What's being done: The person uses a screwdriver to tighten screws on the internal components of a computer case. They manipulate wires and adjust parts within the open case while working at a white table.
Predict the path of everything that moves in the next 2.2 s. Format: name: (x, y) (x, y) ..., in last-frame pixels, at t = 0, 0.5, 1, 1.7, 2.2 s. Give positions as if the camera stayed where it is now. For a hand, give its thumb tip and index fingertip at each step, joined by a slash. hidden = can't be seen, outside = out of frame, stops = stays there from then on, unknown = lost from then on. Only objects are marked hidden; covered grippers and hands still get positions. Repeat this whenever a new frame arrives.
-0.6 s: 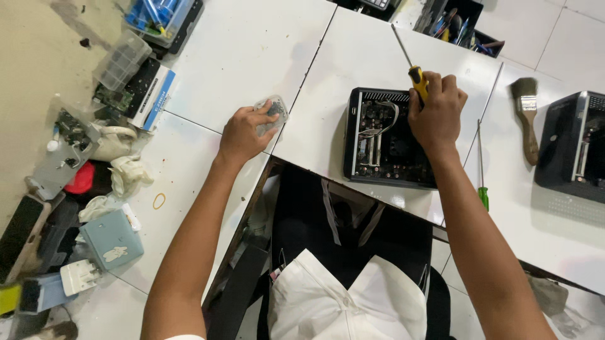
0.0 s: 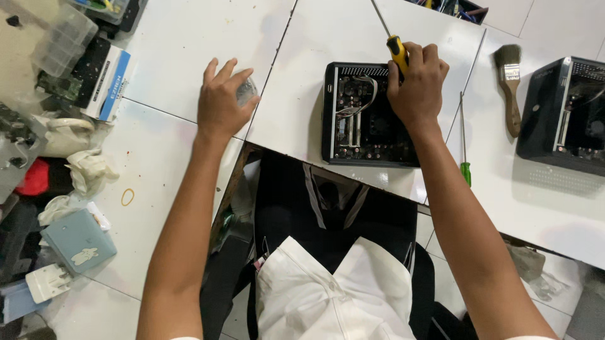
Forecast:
open black computer case: (374, 114) (377, 113) (373, 114) (368, 105) (358, 97)
yellow-handled screwdriver: (391, 40) (397, 39) (406, 36) (451, 73) (418, 91)
left hand: (256, 98)/(251, 71) (356, 102)/(352, 97) (384, 134)/(374, 105) (362, 169)/(346, 151) (291, 94)/(274, 70)
right hand: (392, 64)/(402, 48) (398, 61)/(406, 48) (404, 55)/(413, 48) (451, 91)/(456, 81) (390, 106)/(418, 93)

